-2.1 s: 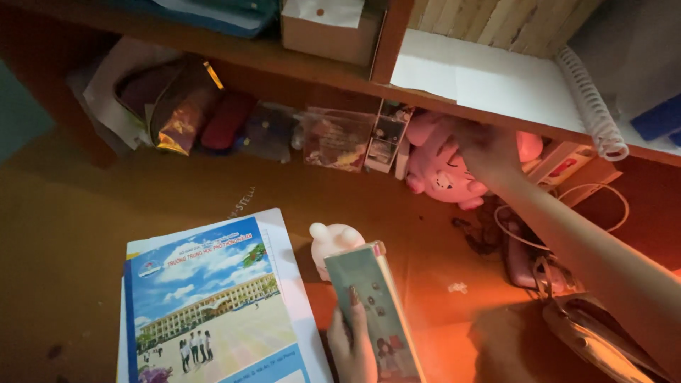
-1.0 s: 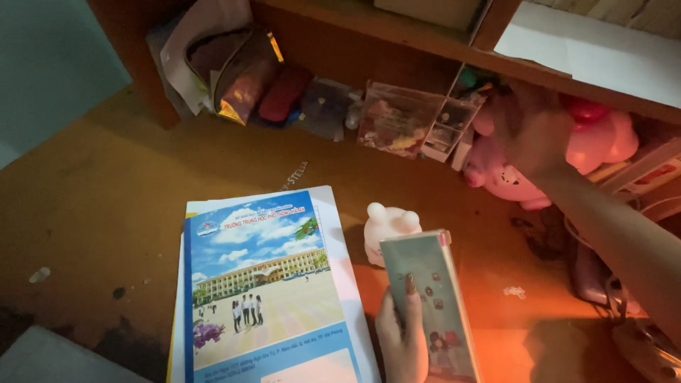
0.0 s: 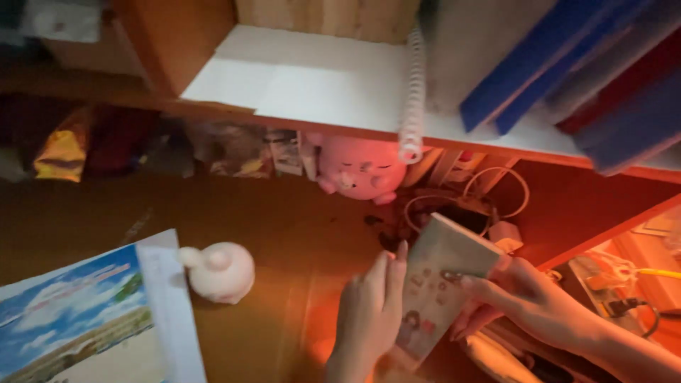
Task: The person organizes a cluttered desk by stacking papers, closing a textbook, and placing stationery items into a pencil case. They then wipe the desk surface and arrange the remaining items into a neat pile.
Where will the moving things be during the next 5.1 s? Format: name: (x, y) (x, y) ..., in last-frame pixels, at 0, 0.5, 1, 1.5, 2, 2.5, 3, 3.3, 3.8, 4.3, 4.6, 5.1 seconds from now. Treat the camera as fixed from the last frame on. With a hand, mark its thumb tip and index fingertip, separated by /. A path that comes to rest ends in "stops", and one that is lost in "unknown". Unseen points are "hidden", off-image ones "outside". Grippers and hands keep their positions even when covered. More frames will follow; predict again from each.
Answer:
small green illustrated notebook: (438, 289) (534, 197) (494, 185) (455, 181) hidden hidden hidden hidden hidden hidden hidden hidden
tan zippered pencil case: (516, 362) (516, 362) (516, 362) (516, 362) (516, 362) (516, 362) (516, 362) (516, 362) (539, 350) outside outside outside
left hand: (402, 258)/(403, 276) (446, 195)/(445, 186) (437, 188)/(435, 188) (427, 184)/(430, 188) (409, 176)/(422, 183) (373, 209)/(373, 204) (363, 227)/(365, 215) (373, 266)/(378, 247) (389, 346)/(396, 330) (416, 377)/(420, 349) (469, 360)/(473, 323) (449, 320)/(440, 289)
right hand: (463, 279)/(450, 316) (551, 219)/(569, 257) (511, 189)/(526, 187) (471, 170)/(474, 176) (459, 160)/(461, 156) (459, 173)/(467, 168) (453, 161)/(467, 175) (477, 211)/(469, 199) outside/(554, 354) outside outside outside

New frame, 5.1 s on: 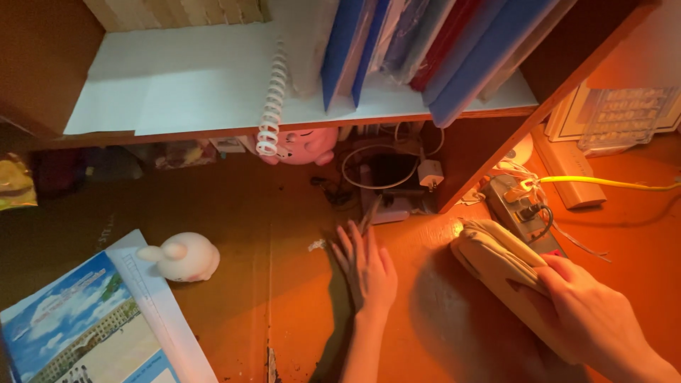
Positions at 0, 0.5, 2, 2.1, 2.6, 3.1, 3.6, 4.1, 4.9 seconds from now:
tan zippered pencil case: (518, 287) (511, 288) (409, 263) stops
thin white pen: hidden hidden hidden hidden hidden (224, 125) (290, 203) (299, 262) (282, 277)
left hand: (381, 248)/(371, 225) (359, 239)/(329, 223) (158, 244)/(154, 253) (132, 246)/(134, 254) (98, 246)/(115, 239) (61, 254)/(111, 253) (163, 253)/(174, 236) (216, 269)/(229, 263) (212, 287)/(236, 269)
right hand: (523, 298)/(540, 288) (508, 307)/(521, 287) (241, 171)/(241, 167) (229, 156)/(229, 156) (222, 142)/(218, 148) (243, 141)/(226, 123) (318, 202)/(322, 223) (337, 249)/(335, 261) (333, 258)/(328, 274)

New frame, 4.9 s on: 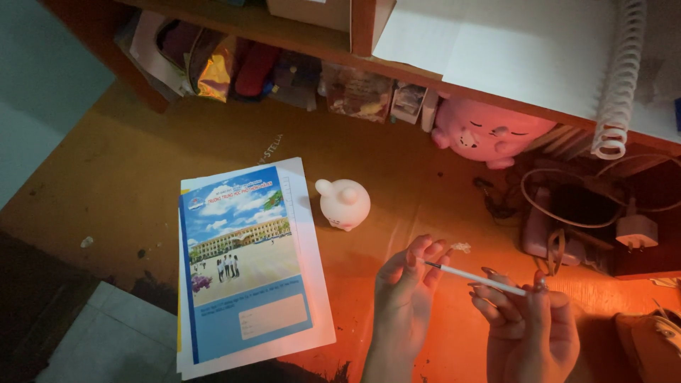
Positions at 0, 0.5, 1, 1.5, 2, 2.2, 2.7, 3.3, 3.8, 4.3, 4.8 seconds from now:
thin white pen: (479, 280) (477, 287) (472, 290) (487, 211) (450, 104) hidden hidden hidden hidden hidden hidden
clear plastic box of trinkets: (358, 93) (358, 93) (358, 93) (358, 93) (358, 93) (358, 93) (358, 93) (358, 93) (351, 93) (336, 93) (335, 102)
left hand: (410, 258)/(428, 249) (416, 267)/(429, 270) (420, 262)/(426, 270) (388, 206)/(403, 195) (294, 179)/(320, 170) (273, 204)/(293, 193) (255, 199)/(279, 187) (232, 187)/(256, 175) (230, 184)/(257, 175) (236, 194)/(260, 179) (336, 133)/(329, 104)
right hand: (540, 287)/(528, 300) (523, 288)/(511, 296) (513, 297)/(501, 302) (523, 228)/(519, 232) (452, 108)/(449, 108) (437, 101)/(436, 105) (396, 117)/(390, 92) (391, 87)/(387, 87) (391, 70)/(390, 69) (356, 93)/(356, 71) (383, 91)/(380, 93)

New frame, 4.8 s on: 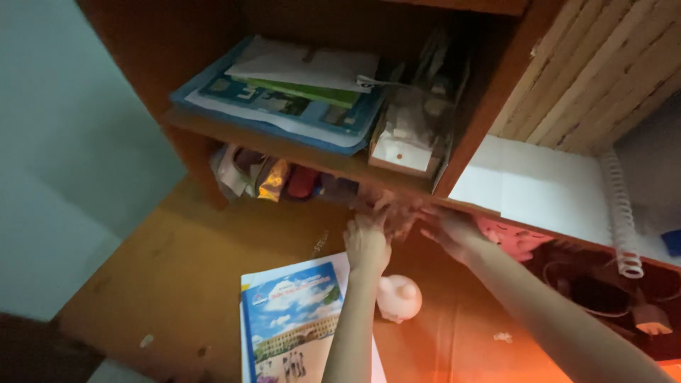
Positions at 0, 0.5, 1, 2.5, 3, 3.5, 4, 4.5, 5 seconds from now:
clear plastic box of trinkets: (389, 210) (377, 220) (319, 255) outside outside outside outside outside outside
white bunny figurine: (398, 298) (398, 298) (398, 298) (398, 298) (396, 292) (397, 310) outside outside outside
left hand: (390, 234)/(385, 211) (370, 238)/(369, 240) (319, 288)/(304, 270) outside (419, 315)/(368, 265) (414, 314)/(380, 303) outside outside outside
right hand: (429, 202)/(424, 202) (411, 210)/(407, 211) (365, 237)/(357, 239) outside (613, 377)/outside outside/(588, 377) outside/(594, 382) outside/(588, 367) outside/(607, 368)

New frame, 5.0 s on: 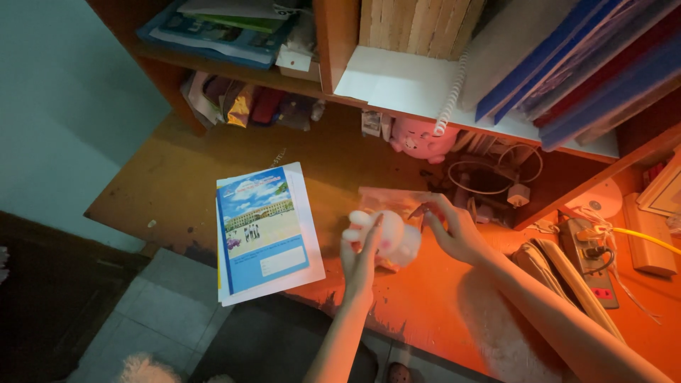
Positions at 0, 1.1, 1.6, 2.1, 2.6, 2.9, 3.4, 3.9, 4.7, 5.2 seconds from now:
white bunny figurine: (387, 236) (384, 224) (390, 222) (390, 225) (387, 224) (390, 221) (390, 218) (390, 222) (387, 225) (384, 226)
left hand: (382, 222)/(363, 225) (385, 214)/(359, 227) (389, 227)/(374, 222) (395, 230)/(382, 219) (359, 234)/(348, 221) (371, 236)/(361, 196) (372, 229)/(362, 200) (364, 229)/(360, 210) (359, 234)/(363, 212) (356, 227)/(360, 212)
right hand: (427, 213)/(416, 200) (424, 207)/(416, 201) (409, 216)/(407, 203) (402, 223)/(401, 210) (402, 225)/(405, 216) (400, 224)/(405, 217) (397, 220)/(404, 212) (398, 225)/(406, 217) (394, 236)/(400, 229) (389, 235)/(394, 229)

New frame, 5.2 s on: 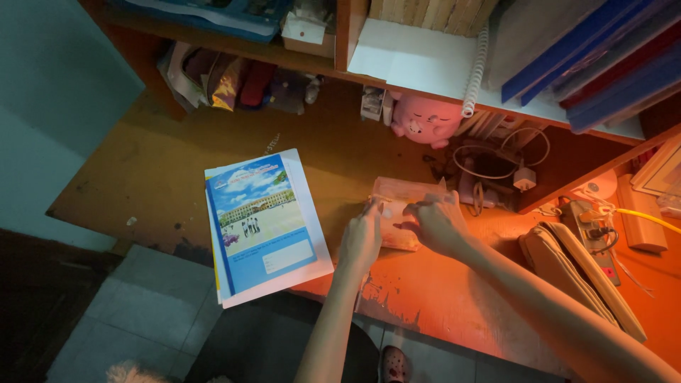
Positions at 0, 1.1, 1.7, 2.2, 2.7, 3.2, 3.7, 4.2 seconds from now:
white bunny figurine: (397, 214) (400, 208) (406, 200) (408, 201) (401, 205) (402, 206) (402, 212) (398, 213)
left hand: (375, 217)/(376, 200) (402, 236)/(407, 230) (410, 233)/(399, 236) (448, 239)/(415, 213) (453, 262)/(418, 227) (430, 262)/(406, 249) (378, 216)/(386, 211) (360, 211)/(364, 196)
right hand: (404, 224)/(409, 217) (421, 213)/(427, 203) (425, 205)/(434, 201) (420, 208)/(423, 200) (415, 213)/(414, 204) (420, 215)/(427, 214) (415, 217)/(423, 211) (408, 224)/(421, 221)

